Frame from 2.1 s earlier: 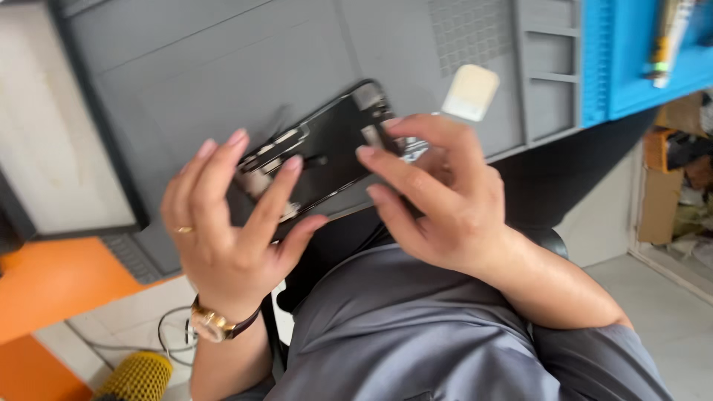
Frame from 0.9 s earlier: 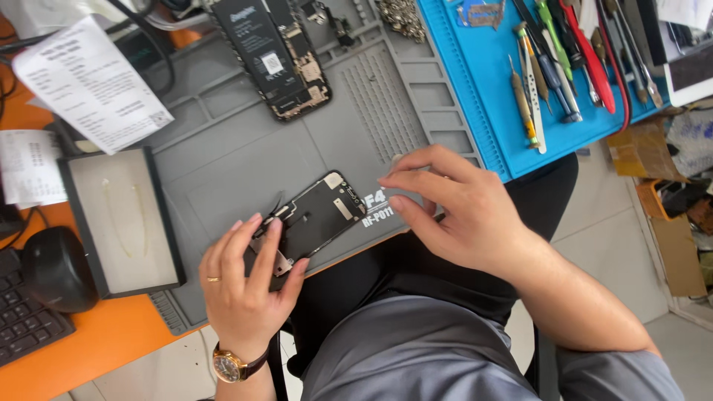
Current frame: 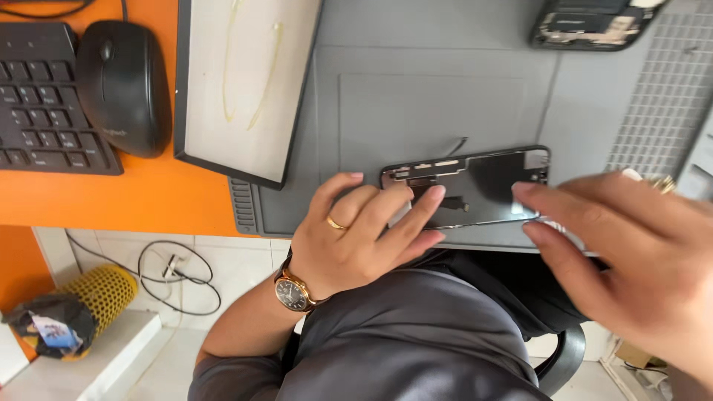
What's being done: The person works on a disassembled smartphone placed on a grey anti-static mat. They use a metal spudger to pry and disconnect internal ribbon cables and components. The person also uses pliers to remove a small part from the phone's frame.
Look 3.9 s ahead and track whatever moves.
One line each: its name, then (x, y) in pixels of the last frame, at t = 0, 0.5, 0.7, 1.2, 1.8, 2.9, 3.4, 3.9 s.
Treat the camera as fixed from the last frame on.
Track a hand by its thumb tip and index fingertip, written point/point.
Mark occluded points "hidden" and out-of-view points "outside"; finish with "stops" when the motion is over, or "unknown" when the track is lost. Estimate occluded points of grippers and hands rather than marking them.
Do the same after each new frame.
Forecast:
black phone display assembly: (466, 189) (464, 166) (444, 190) (434, 192) (449, 200) hidden (395, 176) (432, 188)
left hand: (442, 233)/(437, 191) (436, 217)/(436, 165) (436, 244)/(418, 190) (416, 227)/(406, 184) (429, 240)/(415, 195) unknown
right hand: (534, 214)/(523, 189) (482, 211)/(469, 202) (474, 241)/(475, 232) (512, 304)/(493, 286) (610, 324)/(592, 291) outside outside outside

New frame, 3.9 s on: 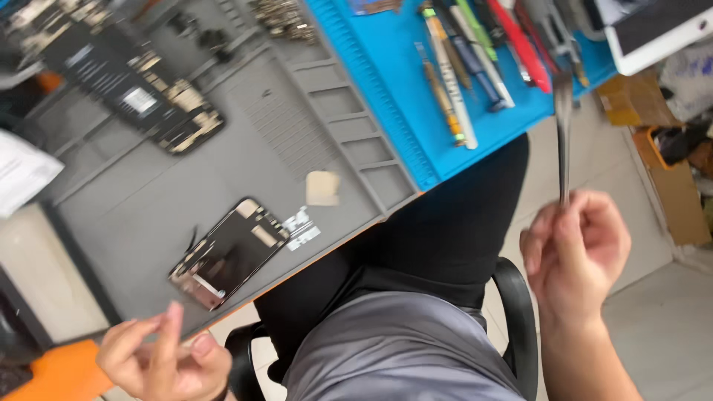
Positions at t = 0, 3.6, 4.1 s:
double-ended metal spudger: (564, 150) (361, 303) (363, 300)
left hand: (193, 341)/(174, 307) (353, 312)/(369, 292) (354, 307)/(368, 291)

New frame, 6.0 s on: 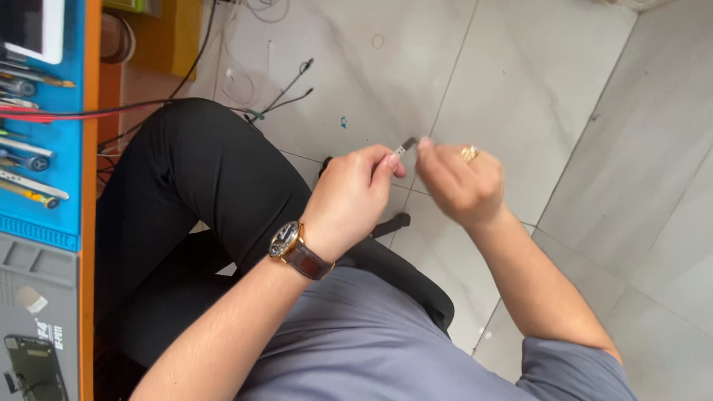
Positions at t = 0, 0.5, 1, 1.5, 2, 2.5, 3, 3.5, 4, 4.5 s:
double-ended metal spudger: (379, 169) (361, 170) (341, 180) (333, 188) (332, 192) (334, 194) (337, 201) (342, 201) (326, 209) (186, 290)
small thin razor blade: (421, 139) (415, 123) (393, 148) (393, 162) (408, 152) (393, 145) (380, 156) (388, 168) (376, 143) (181, 209)
left hand: (388, 155)/(400, 177) (383, 154)/(383, 170) (364, 161)/(369, 175) (356, 171)/(366, 181) (356, 173)/(363, 178) (358, 176)/(363, 183) (363, 179)/(372, 172) (366, 180)/(377, 182) (349, 189)/(361, 196) (188, 293)/(196, 265)
right hand: (438, 137)/(440, 155) (427, 136)/(425, 140) (415, 149)/(409, 149) (409, 159)/(402, 160) (415, 157)/(413, 162) (401, 154)/(399, 160) (387, 161)/(386, 160) (393, 168)/(391, 166) (391, 145)/(386, 149) (190, 201)/(186, 207)

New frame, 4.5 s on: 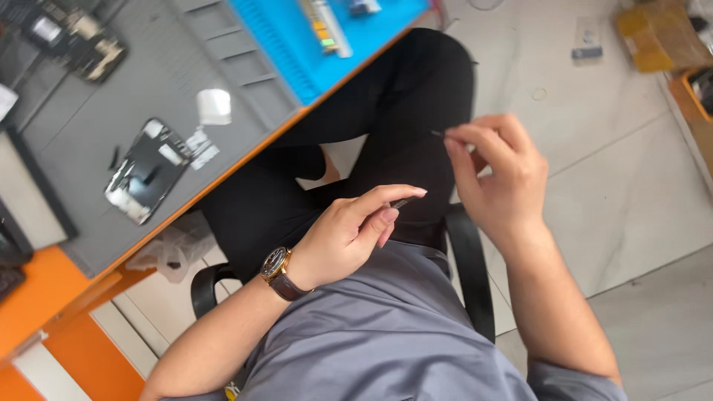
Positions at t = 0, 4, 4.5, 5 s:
double-ended metal spudger: (390, 207) hidden (192, 175) (184, 174)
left hand: (390, 212)/(419, 195) (86, 226)/(86, 214) (131, 237)/(126, 185) (139, 238)/(125, 184)

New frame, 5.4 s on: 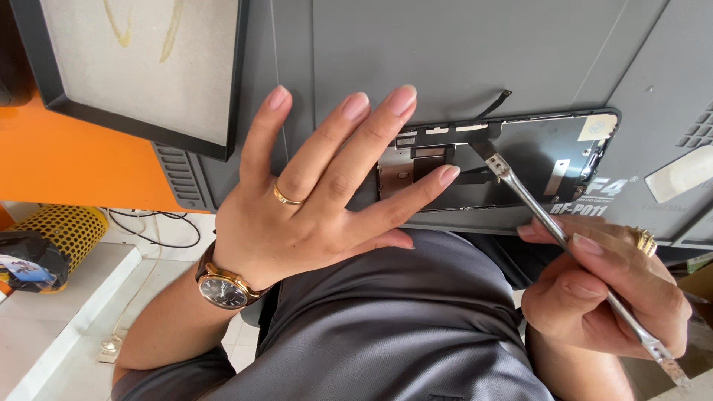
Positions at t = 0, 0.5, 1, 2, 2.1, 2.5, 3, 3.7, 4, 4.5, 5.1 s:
black phone display assembly: (497, 162) (494, 161) (497, 161) (478, 162) stops
double-ended metal spudger: (579, 258) (573, 252) (598, 225) (598, 180) (596, 183) (593, 188) (590, 186) (582, 189) (580, 187) (577, 187) (581, 182)
left hand: (429, 261)/(453, 168) (433, 245)/(450, 167) (440, 239)/(447, 169) (406, 224)/(430, 170) (392, 191)/(431, 165) (365, 177)/(430, 162) (374, 175)/(432, 162) (388, 179)/(433, 162) (398, 181)/(433, 163) (389, 184)/(434, 163) (380, 181)/(430, 165)
right hand: (589, 275)/(589, 245) (587, 269)/(581, 235) (631, 256)/(614, 219) (660, 202)/(614, 175) (648, 209)/(606, 180) (635, 223)/(600, 184) (634, 219)/(596, 180) (627, 218)/(587, 179) (622, 220)/(583, 180) (611, 210)/(574, 175) (621, 202)/(580, 173)

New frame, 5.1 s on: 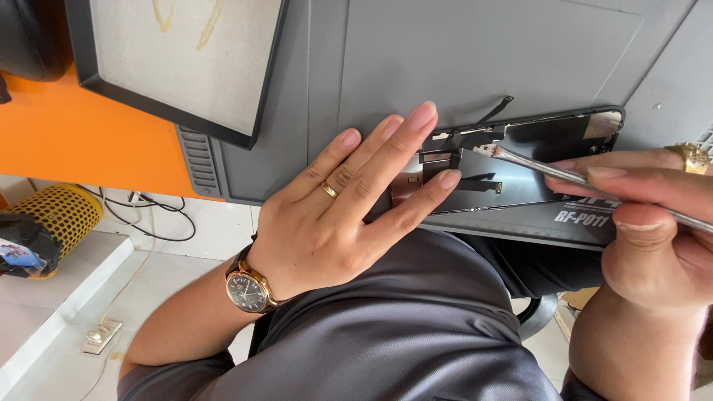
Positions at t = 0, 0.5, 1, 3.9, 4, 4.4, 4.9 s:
black phone display assembly: (505, 162) (505, 160) (505, 160) (529, 149) stops
double-ended metal spudger: (598, 188) (598, 187) (597, 185) hidden hidden (648, 190) (641, 184)
left hand: (408, 175)/(459, 161) (407, 174)/(459, 161) (401, 168)/(460, 161) (456, 187)/(480, 162) (464, 182)/(477, 163) (447, 176)/(477, 170) (462, 193)/(474, 162)

